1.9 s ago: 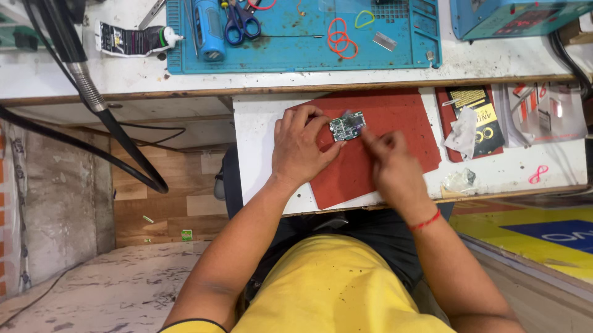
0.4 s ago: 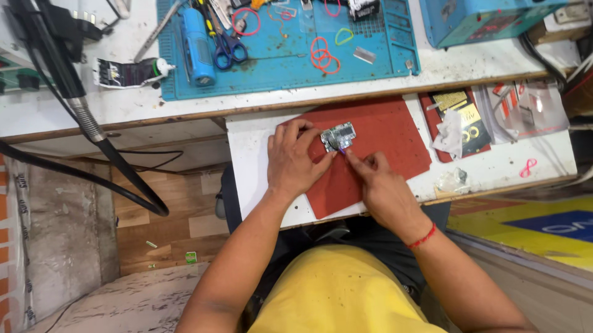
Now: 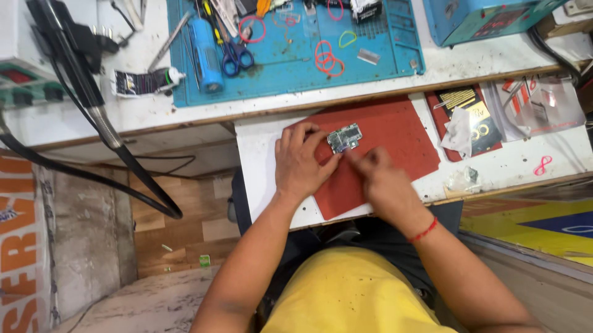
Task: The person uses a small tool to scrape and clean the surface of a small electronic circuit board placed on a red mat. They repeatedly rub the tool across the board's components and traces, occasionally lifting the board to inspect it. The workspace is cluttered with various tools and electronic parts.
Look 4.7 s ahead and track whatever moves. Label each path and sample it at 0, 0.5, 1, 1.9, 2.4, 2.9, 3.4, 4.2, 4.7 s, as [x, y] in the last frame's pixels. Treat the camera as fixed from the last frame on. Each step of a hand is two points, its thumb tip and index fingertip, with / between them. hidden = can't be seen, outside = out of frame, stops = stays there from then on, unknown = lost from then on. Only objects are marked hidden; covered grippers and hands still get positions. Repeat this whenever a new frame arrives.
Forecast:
small purple cleaning brush: [345, 150] [359, 145] [349, 149] [345, 151] [348, 151] [349, 142] [355, 141] [360, 138] [344, 147]
right hand: [371, 177]/[348, 153] [384, 175]/[366, 147] [378, 170]/[355, 150] [371, 176]/[352, 154] [376, 176]/[356, 155] [374, 166]/[355, 144] [378, 173]/[362, 146] [382, 168]/[361, 144] [374, 169]/[352, 150]

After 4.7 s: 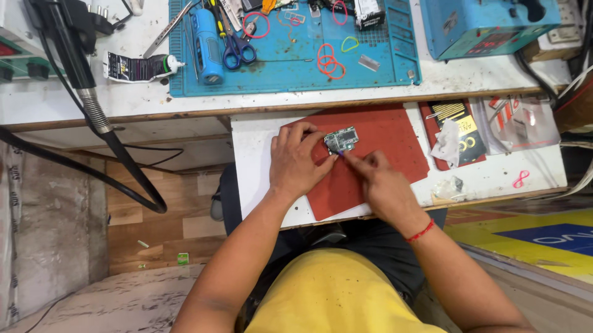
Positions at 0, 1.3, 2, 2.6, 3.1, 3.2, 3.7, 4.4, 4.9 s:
small purple cleaning brush: [339, 151] [353, 143] [348, 142] [338, 158] [322, 154] [326, 159] [332, 159] [347, 143] [349, 142]
left hand: [332, 160]/[323, 136] [333, 167]/[320, 147] [322, 169]/[320, 147] [330, 180]/[318, 149] [326, 172]/[313, 138] [328, 169]/[313, 133] [326, 169]/[319, 144] stops
right hand: [367, 174]/[347, 154] [374, 173]/[360, 144] [366, 170]/[351, 143] [363, 182]/[343, 158] [349, 180]/[331, 156] [358, 187]/[335, 161] [357, 187]/[337, 162] [369, 170]/[352, 143] [368, 168]/[354, 144]

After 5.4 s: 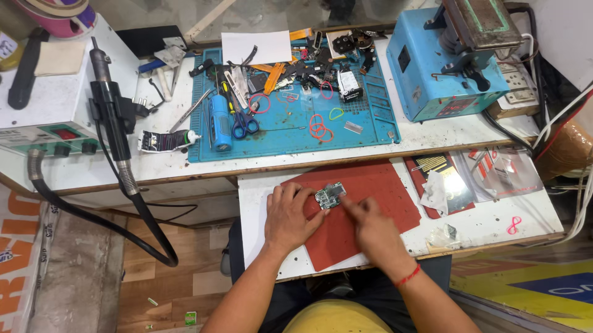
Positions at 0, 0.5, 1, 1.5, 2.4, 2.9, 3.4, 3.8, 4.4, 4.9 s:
small purple cleaning brush: [339, 195] [330, 202] [327, 203] [328, 204] [339, 187] [335, 192] [337, 191] [338, 188] [336, 193] [331, 190]
right hand: [360, 219]/[342, 196] [355, 223]/[336, 203] [353, 228]/[332, 206] [353, 226]/[333, 206] [359, 209]/[344, 190] [357, 217]/[340, 195] [360, 212]/[341, 193] [360, 208]/[345, 191] [357, 216]/[339, 195] [354, 213]/[336, 192]

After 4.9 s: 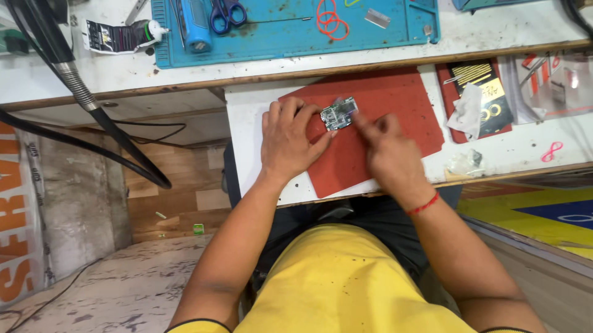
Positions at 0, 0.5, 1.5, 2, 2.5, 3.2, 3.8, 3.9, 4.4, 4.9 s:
small purple cleaning brush: [350, 111] [351, 122] [350, 118] [350, 123] [349, 125] [335, 127] [355, 109] [335, 129] [337, 132] [343, 123]
right hand: [375, 141]/[356, 114] [380, 153]/[357, 125] [375, 145]/[355, 118] [373, 145]/[355, 120] [373, 151]/[354, 124] [363, 157]/[342, 130] [374, 136]/[363, 112] [363, 157]/[341, 131] [362, 155]/[343, 134] [369, 156]/[349, 127]

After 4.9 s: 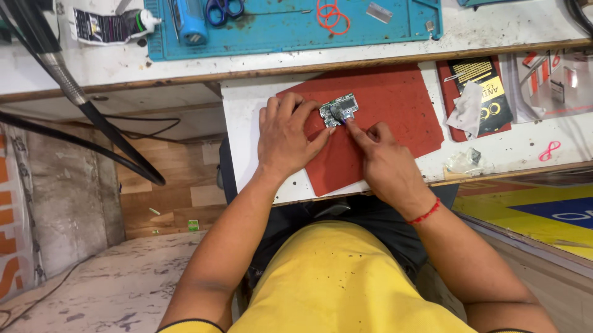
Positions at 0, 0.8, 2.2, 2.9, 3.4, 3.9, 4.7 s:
small purple cleaning brush: [343, 117] [355, 106] [337, 118] [340, 112] [348, 105] [353, 112] [349, 112]
right hand: [369, 151]/[349, 121] [378, 134]/[364, 106] [369, 148]/[343, 124] [380, 124]/[346, 114] [382, 127]/[355, 107] [377, 143]/[359, 116] [375, 145]/[356, 111]

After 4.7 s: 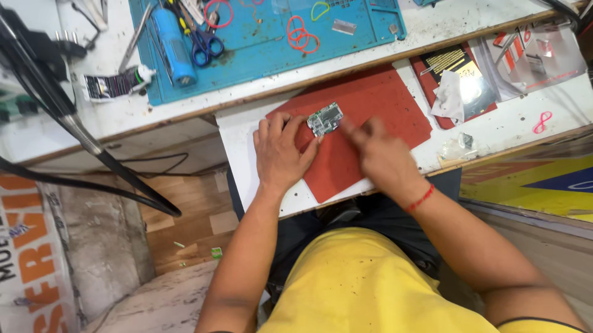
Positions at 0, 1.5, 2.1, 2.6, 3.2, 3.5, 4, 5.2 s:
small purple cleaning brush: [337, 121] [337, 119] [334, 126] [339, 116] [325, 130] [325, 129] [333, 118] [323, 133]
right hand: [367, 147]/[344, 119] [361, 139]/[343, 121] [361, 152]/[341, 126] [362, 142]/[343, 118] [359, 147]/[335, 127] [357, 143]/[335, 124] [358, 140]/[338, 121] [357, 146]/[333, 128]

